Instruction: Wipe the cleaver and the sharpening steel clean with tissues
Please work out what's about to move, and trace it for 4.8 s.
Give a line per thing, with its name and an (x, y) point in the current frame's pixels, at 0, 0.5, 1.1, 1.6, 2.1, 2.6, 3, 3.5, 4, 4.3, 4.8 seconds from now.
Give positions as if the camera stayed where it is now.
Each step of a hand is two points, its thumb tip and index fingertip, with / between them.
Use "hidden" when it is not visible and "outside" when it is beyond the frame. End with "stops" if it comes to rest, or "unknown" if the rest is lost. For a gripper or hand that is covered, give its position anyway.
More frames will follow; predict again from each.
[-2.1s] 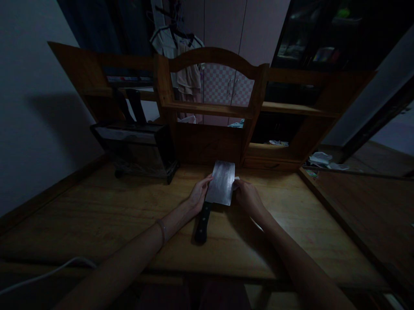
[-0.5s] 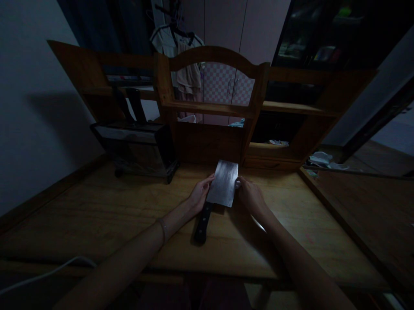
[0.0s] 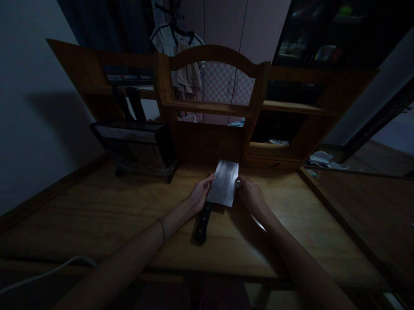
white tissue: (238, 182) (239, 182) (239, 182) (239, 181) (240, 181) (240, 181) (240, 182) (241, 181) (240, 181) (242, 180) (219, 183)
right hand: (243, 187)/(235, 183) (243, 187)/(236, 182) (243, 186)/(236, 182) (243, 186)/(236, 182) (243, 186)/(237, 179) (244, 188)/(237, 179) (243, 186)/(237, 182) (243, 186)/(237, 182) (244, 188)/(237, 182) (247, 185)/(241, 180) (230, 191)/(214, 180)

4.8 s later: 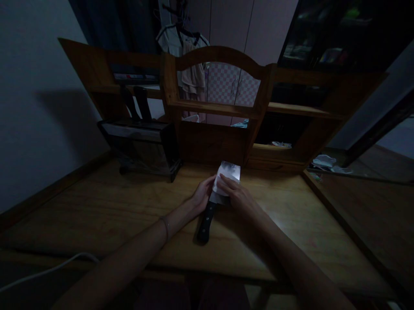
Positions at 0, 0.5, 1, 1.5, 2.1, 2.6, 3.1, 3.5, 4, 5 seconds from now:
white tissue: (222, 183) (239, 175) (219, 191) (213, 191) (227, 195) (242, 177) (216, 183) (236, 179) (237, 172) (222, 181)
right hand: (233, 192)/(218, 180) (244, 187)/(233, 177) (234, 200)/(215, 195) (231, 200)/(213, 191) (236, 200)/(228, 205) (250, 186)/(241, 183) (229, 195)/(212, 186) (240, 189)/(233, 188) (244, 186)/(231, 173) (232, 195)/(216, 185)

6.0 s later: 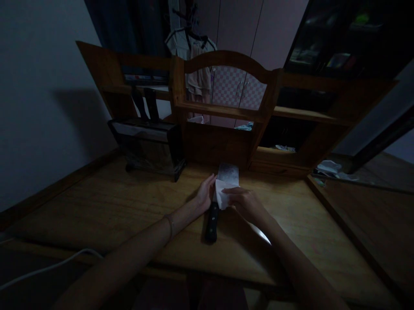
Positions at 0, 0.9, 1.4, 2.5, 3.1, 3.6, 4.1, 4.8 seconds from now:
white tissue: (224, 192) (230, 181) (240, 173) (232, 173) (236, 179) (242, 171) (234, 178) (248, 183)
left hand: (216, 175)/(223, 178) (219, 177)/(227, 177) (220, 177)/(227, 177) (223, 182)/(227, 177) (228, 190)/(231, 175) (230, 195)/(233, 176) stops
right hand: (235, 200)/(228, 205) (235, 194)/(224, 187) (245, 190)/(234, 180) (242, 192)/(229, 179) (242, 191)/(231, 183) (249, 185)/(239, 170) (238, 191)/(228, 181) (250, 188)/(243, 188)

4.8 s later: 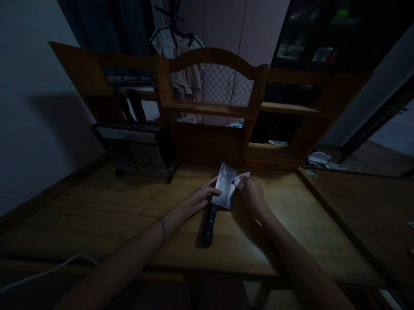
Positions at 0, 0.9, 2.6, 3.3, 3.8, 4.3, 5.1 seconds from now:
white tissue: (241, 179) (233, 176) (225, 175) (232, 175) (237, 175) (238, 178) (250, 177)
right hand: (243, 184)/(237, 184) (236, 184)/(228, 181) (236, 187)/(223, 172) unknown

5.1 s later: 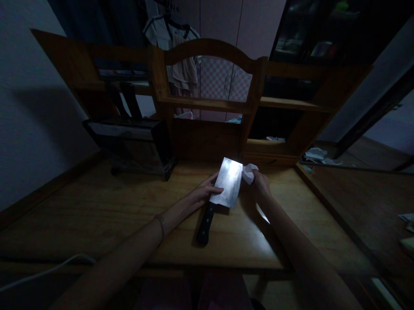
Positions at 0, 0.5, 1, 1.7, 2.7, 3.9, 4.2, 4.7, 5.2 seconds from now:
white tissue: (249, 173) (240, 174) (241, 174) (249, 171) (226, 173) (227, 175) (233, 175) (233, 172) (227, 179)
right hand: (252, 170)/(248, 172) (240, 170)/(238, 176) (241, 170)/(239, 176) (249, 168)/(247, 174) (236, 179)/(225, 168) (236, 183)/(224, 173) (239, 180)/(230, 172) (239, 178)/(230, 168) (233, 182)/(223, 176)

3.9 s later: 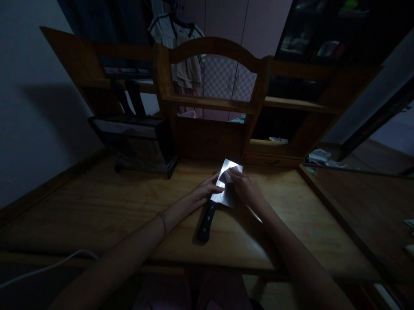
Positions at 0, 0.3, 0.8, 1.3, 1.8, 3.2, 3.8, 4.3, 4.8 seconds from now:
right hand: (238, 183)/(226, 172) (241, 180)/(232, 172) (241, 178)/(232, 168) (235, 182)/(225, 175) (242, 180)/(235, 175) (237, 181)/(229, 175) (234, 182)/(224, 171) (238, 179)/(233, 176) (237, 180)/(228, 169)

